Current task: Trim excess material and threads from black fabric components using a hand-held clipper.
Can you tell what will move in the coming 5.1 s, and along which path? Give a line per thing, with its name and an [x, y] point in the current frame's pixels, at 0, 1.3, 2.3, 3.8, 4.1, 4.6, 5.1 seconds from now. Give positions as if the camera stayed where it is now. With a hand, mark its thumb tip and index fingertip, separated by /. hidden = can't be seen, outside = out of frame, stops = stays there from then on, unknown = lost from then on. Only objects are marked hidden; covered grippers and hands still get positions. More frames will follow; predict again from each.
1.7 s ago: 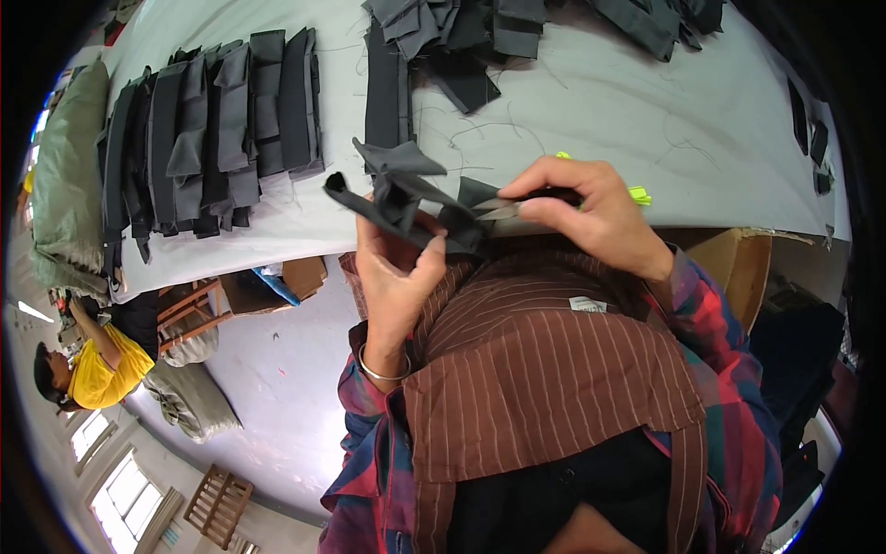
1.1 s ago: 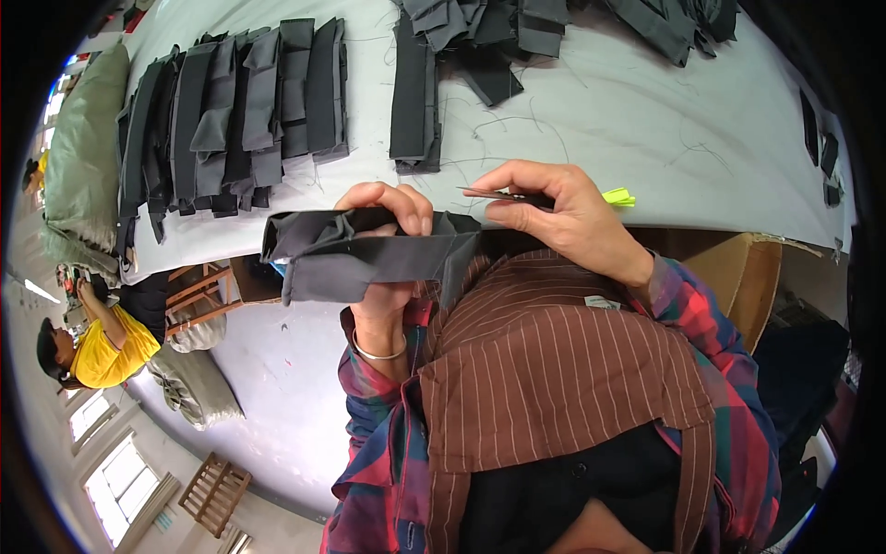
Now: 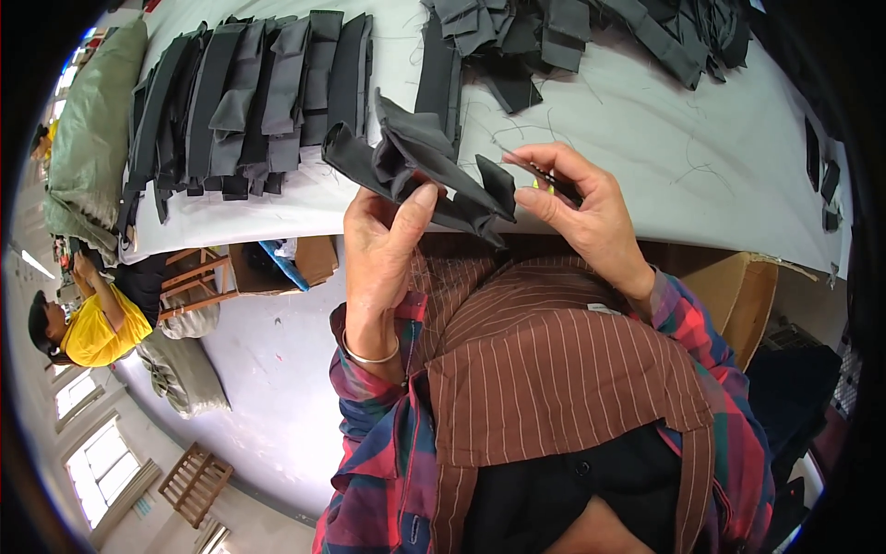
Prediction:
dark gray fabric strip: [415, 173] [461, 153] [401, 189] [331, 270] [337, 238] [68, 141] [158, 89]
black thread clipper with neon ribbon: [547, 177] [512, 214] [568, 225] [439, 269] [525, 197] [615, 164] [598, 191]
left hand: [425, 187]/[423, 165] [478, 181]/[453, 132] [383, 176]/[396, 133] [310, 228]/[330, 176] [300, 208]/[325, 174] [80, 146]/[48, 157] [174, 79]/[153, 91]
right hand: [517, 196]/[511, 162] [508, 218]/[492, 198] [529, 243]/[535, 227] [425, 286]/[421, 272] [498, 209]/[478, 178] [592, 168]/[582, 153] [583, 183]/[574, 170]

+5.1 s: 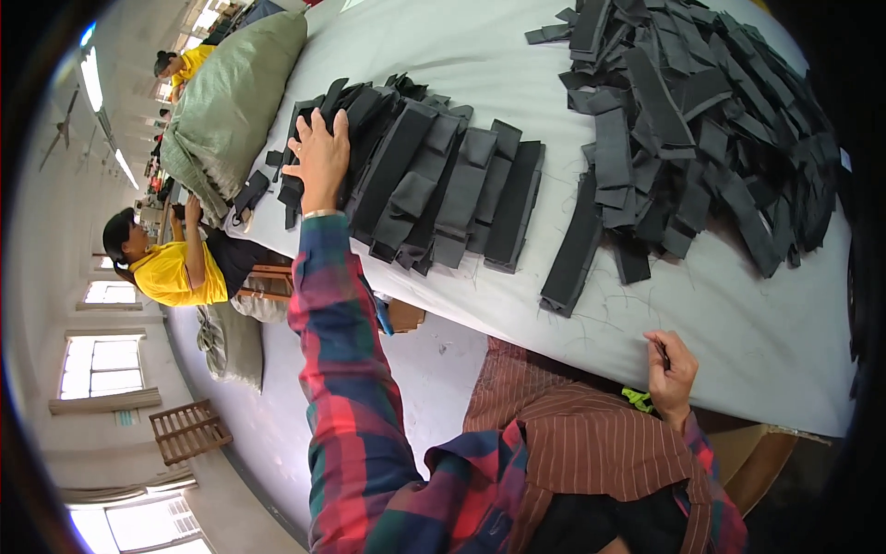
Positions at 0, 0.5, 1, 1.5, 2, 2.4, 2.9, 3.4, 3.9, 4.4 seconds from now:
dark gray fabric strip: [324, 118] [305, 143] [305, 143] [305, 143] hidden hidden hidden hidden hidden hidden
dark gray fabric strip: [573, 249] [573, 249] [573, 249] [573, 249] [573, 249] [613, 251] [603, 324] [548, 343] [549, 365] [571, 376]
black thread clipper with neon ribbon: [663, 356] [664, 343] [670, 337] [669, 335] [670, 329] [668, 338] [676, 338] [670, 335] [609, 360] [618, 333]
left hand: [341, 115]/[314, 112] outside outside outside [591, 294]/[585, 252] [616, 269]/[600, 214] [596, 305]/[616, 312] [544, 339]/[557, 315] [555, 360]/[552, 315] [555, 375]/[558, 329]
right hand: [655, 345]/[652, 335] [654, 334]/[651, 326] [659, 328]/[656, 320] [659, 327]/[655, 320] [658, 324]/[655, 318] [657, 330]/[654, 323] [661, 329]/[656, 323] [657, 329]/[648, 320] [578, 375]/[584, 330] [605, 340]/[603, 313]

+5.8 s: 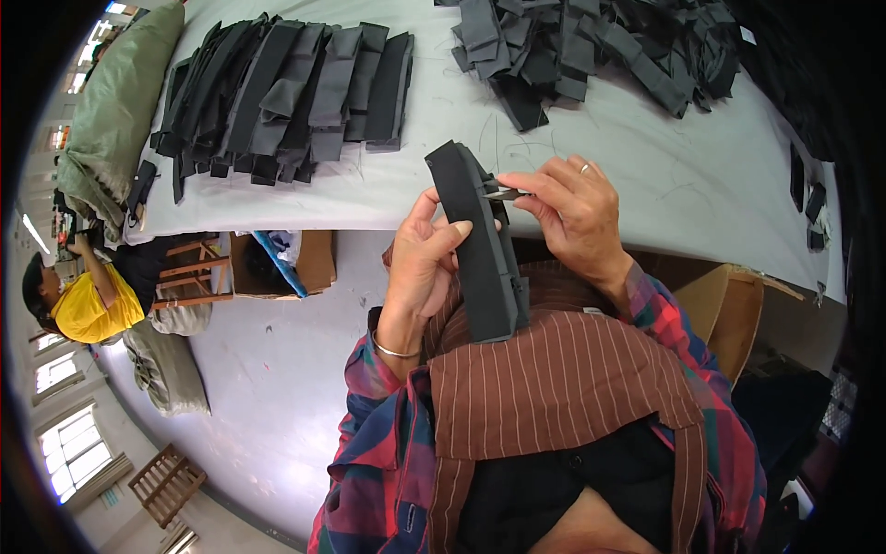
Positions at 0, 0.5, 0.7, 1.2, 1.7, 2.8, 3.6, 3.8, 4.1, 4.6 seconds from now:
dark gray fabric strip: [479, 242] [473, 238] [469, 236] [480, 237] [477, 241] [476, 252] [502, 231] [509, 218] [498, 198] [502, 178]
black thread clipper with neon ribbon: [512, 193] [506, 204] [505, 207] [503, 188] [497, 200] [499, 160] [540, 139] [542, 145] [556, 148] [556, 98]
left hand: [466, 224]/[460, 192] [455, 219]/[447, 190] [452, 219]/[447, 190] [465, 220]/[460, 190] [476, 231]/[462, 184] [465, 269]/[457, 185] [503, 243]/[501, 166] [513, 234]/[516, 179] [496, 212]/[487, 181] [491, 212]/[482, 213]
right hand: [519, 202]/[506, 182] [514, 208]/[502, 192] [512, 209]/[502, 196] [512, 193]/[506, 180] [506, 205]/[502, 192] [503, 164]/[491, 149] [523, 147]/[513, 127] [514, 173]/[525, 163] [517, 153]/[527, 149] [514, 97]/[528, 104]

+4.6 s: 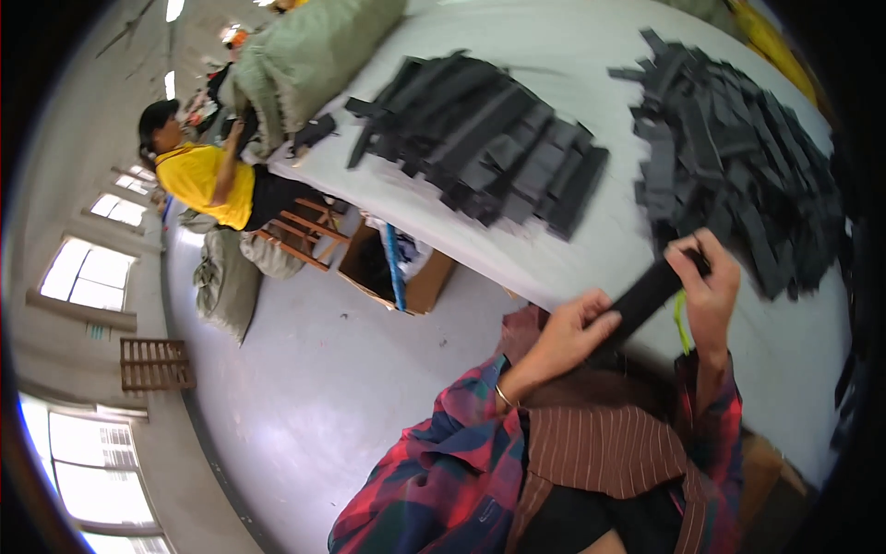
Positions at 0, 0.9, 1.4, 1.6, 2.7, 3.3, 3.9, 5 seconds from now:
dark gray fabric strip: [640, 302] [615, 255] [620, 261] [611, 253] [602, 266] [611, 281] [621, 274] [604, 279]
black thread clipper with neon ribbon: [698, 260] [636, 285] [623, 287] [647, 283] [632, 332] [626, 322] [637, 325] [639, 271]
left hand: [615, 322]/[607, 320] [594, 291]/[599, 264] [598, 299]/[602, 277] [597, 292]/[602, 271] [604, 283]/[603, 276] [591, 269]/[605, 284] [596, 303]/[620, 287] [580, 291]/[572, 310]
right hand: [672, 247]/[679, 257] [633, 292]/[640, 277] [625, 292]/[630, 281] [643, 289]/[651, 282] [630, 338]/[636, 323] [614, 336]/[623, 303] [619, 329]/[625, 298] [621, 269]/[627, 281]

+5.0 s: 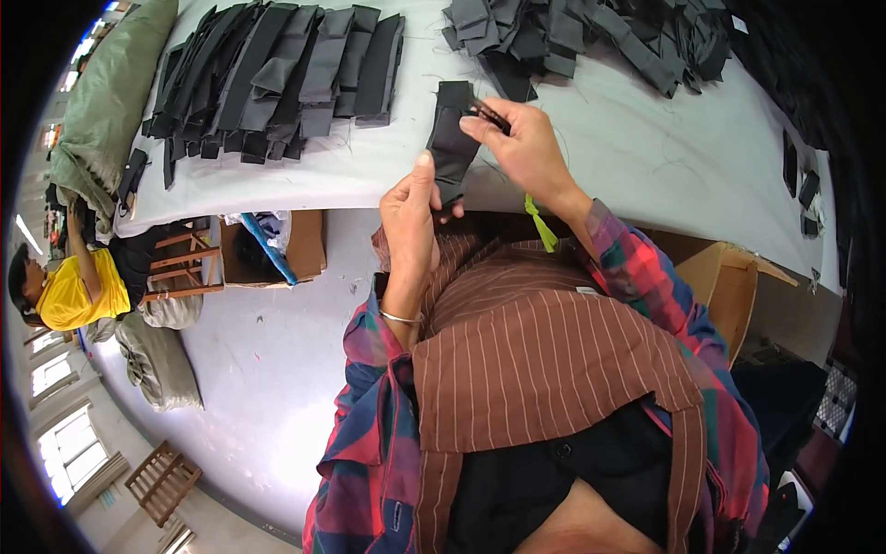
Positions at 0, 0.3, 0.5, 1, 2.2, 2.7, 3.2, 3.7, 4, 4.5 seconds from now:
dark gray fabric strip: [451, 143] [452, 146] [456, 145] [492, 158] [460, 173] [465, 161] [449, 168] [463, 137] [474, 140] [485, 146]
black thread clipper with neon ribbon: [489, 115] [491, 122] [497, 114] [566, 77] [513, 151] [495, 156] [516, 142] [547, 151] [535, 175] [560, 181]
left hand: [430, 168]/[431, 192] [433, 187]/[435, 173] [443, 186]/[456, 172] [466, 226]/[467, 197] [452, 184]/[451, 172] [460, 190]/[455, 176] [455, 189]/[453, 171] [453, 185]/[446, 145] [454, 184]/[469, 140] [485, 179]/[482, 141]
right hand: [465, 122]/[482, 133] [467, 130]/[478, 136] [471, 120]/[482, 133] [522, 92]/[534, 114] [508, 162]/[510, 150] [494, 159]/[501, 151] [503, 150]/[514, 137] [523, 160]/[527, 140] [532, 184]/[527, 167] [550, 187]/[551, 170]

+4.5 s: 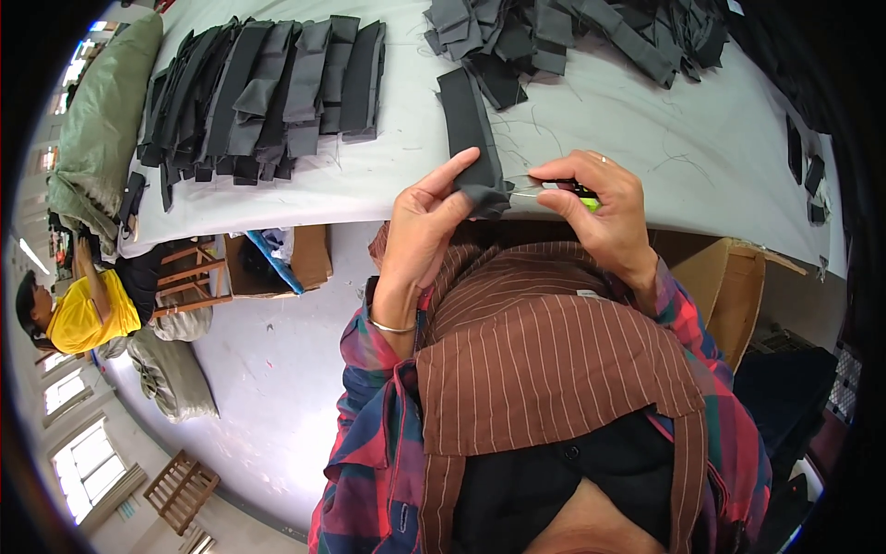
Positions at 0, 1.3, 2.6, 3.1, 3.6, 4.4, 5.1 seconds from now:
dark gray fabric strip: [473, 155] [482, 154] [458, 154] [459, 156] [460, 159] [471, 223] [465, 222]
black thread clipper with neon ribbon: [551, 190] [538, 205] [553, 192] [536, 192] [534, 194] [513, 149] [470, 145]
left hand: [474, 190]/[470, 149] [486, 183]/[483, 149] [462, 182]/[446, 175] [464, 184]/[446, 177] [464, 185]/[449, 181] [441, 169]/[473, 137] [425, 158]/[440, 158]
right hand: [541, 197]/[541, 179] [531, 216]/[544, 203] [542, 199]/[543, 188] [525, 201]/[531, 184] [525, 204]/[535, 191] [483, 165]/[487, 172] [483, 151]/[470, 129]

